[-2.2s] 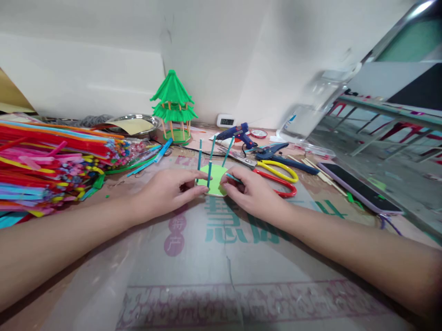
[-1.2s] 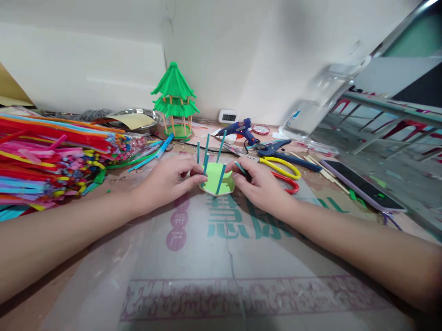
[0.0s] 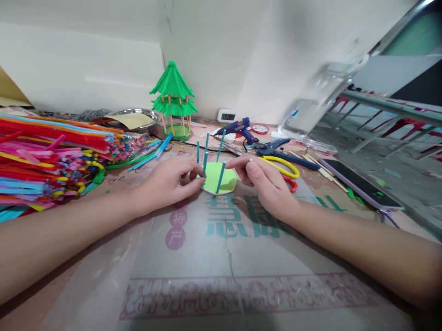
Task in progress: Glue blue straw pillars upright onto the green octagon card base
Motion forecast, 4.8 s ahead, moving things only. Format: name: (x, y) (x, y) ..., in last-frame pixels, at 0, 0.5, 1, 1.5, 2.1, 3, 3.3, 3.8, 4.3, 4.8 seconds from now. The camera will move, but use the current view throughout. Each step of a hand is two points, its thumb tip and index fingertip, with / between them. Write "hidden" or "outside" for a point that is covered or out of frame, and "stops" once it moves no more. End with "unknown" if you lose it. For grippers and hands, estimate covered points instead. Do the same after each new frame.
green octagon card base with blue pillars: (219, 178) (213, 167) stops
short blue straw: hidden (245, 168) (230, 173) (228, 181) (224, 178) (225, 177) (223, 178) (221, 177) (216, 177) (216, 181)
left hand: (202, 179)/(200, 180) (187, 164)/(186, 161) (207, 186)/(206, 186) (208, 193)/(210, 195) (204, 191)/(198, 197) (207, 189)/(195, 201) (210, 194)/(203, 198) (211, 189)/(205, 191) (208, 180)/(205, 183) (209, 171)/(206, 178)
right hand: (244, 161)/(226, 169) (238, 159)/(228, 168) (230, 169)/(225, 173) (249, 163)/(230, 177) (244, 161)/(231, 174) (243, 166)/(232, 168) (236, 161)/(233, 166) (233, 162)/(233, 169) (221, 175)/(225, 176) (215, 188)/(219, 191)

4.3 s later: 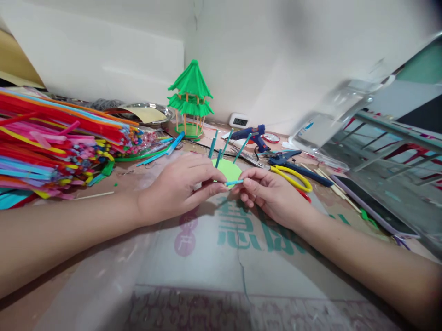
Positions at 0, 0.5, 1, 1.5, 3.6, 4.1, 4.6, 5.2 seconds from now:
short blue straw: (233, 183) (234, 188) (218, 171) (215, 184) hidden hidden hidden (212, 185)
scissors with red and yellow handles: (270, 170) (270, 170) (270, 170) (268, 171) (259, 187) (260, 186) (260, 188) (287, 162)
left hand: (228, 186)/(221, 188) (230, 176)/(224, 183) (218, 175)/(221, 190) (221, 178)/(223, 185) (218, 182)/(214, 197) (205, 189)/(209, 192) (212, 183)/(216, 195) (218, 173)/(221, 174)
right hand: (239, 182)/(240, 183) (231, 195)/(233, 198) (277, 183)/(270, 181) (280, 182)/(268, 161) (243, 197)/(247, 182) (244, 197)/(247, 181) (242, 201)/(245, 182) (270, 170)/(282, 165)

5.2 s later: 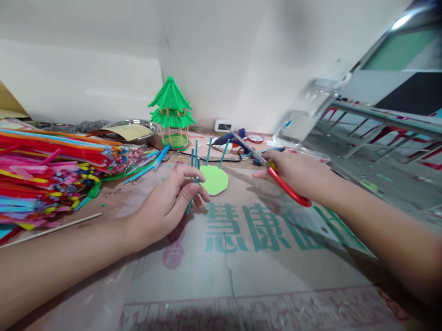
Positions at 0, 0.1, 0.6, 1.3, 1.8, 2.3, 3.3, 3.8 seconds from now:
short blue straw: (193, 195) (195, 194) (200, 198) (201, 197) (205, 188) (207, 188) stops
scissors with red and yellow handles: (264, 163) (262, 169) (249, 171) stops
dark blue hot glue gun: (231, 138) (231, 138) (231, 138) (228, 132) (281, 100) (274, 179) (266, 185) (266, 185)
left hand: (197, 183)/(202, 182) (199, 184)/(202, 185) (204, 191)/(206, 184) (205, 192)/(208, 186) (204, 193)/(207, 195) (205, 190)/(208, 198) stops
right hand: (253, 171)/(265, 165) (253, 177)/(264, 170) (256, 162)/(254, 149) (227, 144)/(226, 147) (264, 115)/(265, 119) (259, 193)/(255, 199) (254, 199)/(257, 204) (253, 199)/(259, 206)

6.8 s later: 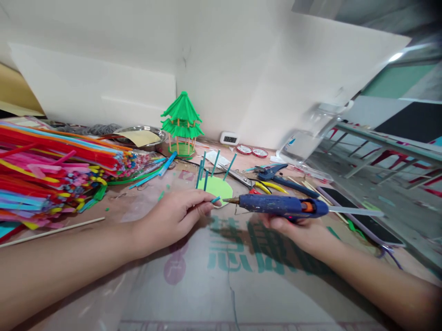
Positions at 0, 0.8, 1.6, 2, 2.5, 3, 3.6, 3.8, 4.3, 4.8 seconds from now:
short blue straw: (214, 201) (213, 199) (217, 215) (228, 187) (232, 192) (228, 199) stops
dark blue hot glue gun: (282, 206) (241, 137) (235, 148) stops
left hand: (210, 204)/(209, 216) (211, 206)/(214, 212) (232, 203)/(211, 216) (212, 199)/(194, 216) (203, 198)/(198, 199) (206, 205)/(196, 208) stops
right hand: (266, 214)/(264, 222) (238, 144)/(240, 145) (236, 216)/(225, 210) (230, 205)/(224, 201) (235, 179)/(231, 190) (228, 190)/(226, 199) (225, 190)/(225, 200) (225, 190)/(225, 200) (224, 192)/(224, 199) (223, 193)/(224, 200)

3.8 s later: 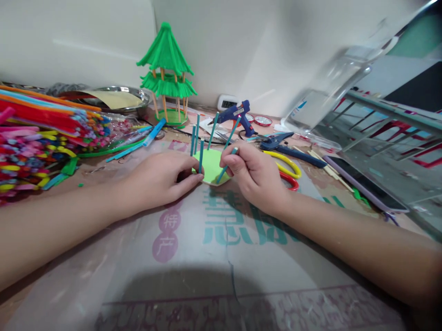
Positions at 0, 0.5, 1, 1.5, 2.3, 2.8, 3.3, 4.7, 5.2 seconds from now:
right hand: (224, 155)/(224, 170) (223, 157)/(222, 169) (222, 159)/(223, 170) (220, 166)/(217, 160) (222, 159)/(219, 160) (215, 164)/(215, 172) (216, 162)/(219, 176) (215, 162)/(220, 175) (215, 163)/(215, 168)

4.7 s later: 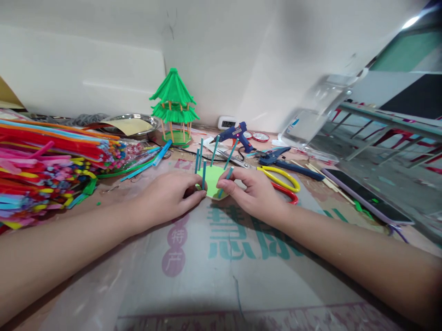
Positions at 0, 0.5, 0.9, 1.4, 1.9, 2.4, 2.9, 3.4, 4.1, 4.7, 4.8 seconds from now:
right hand: (217, 180)/(221, 191) (217, 181)/(217, 185) (216, 181)/(217, 186) (215, 183)/(222, 193) (214, 184)/(220, 192) (216, 184)/(214, 178) (217, 183)/(223, 188) (215, 185)/(225, 190) (215, 185)/(223, 190) (229, 181)/(228, 156) (234, 181)/(233, 155)

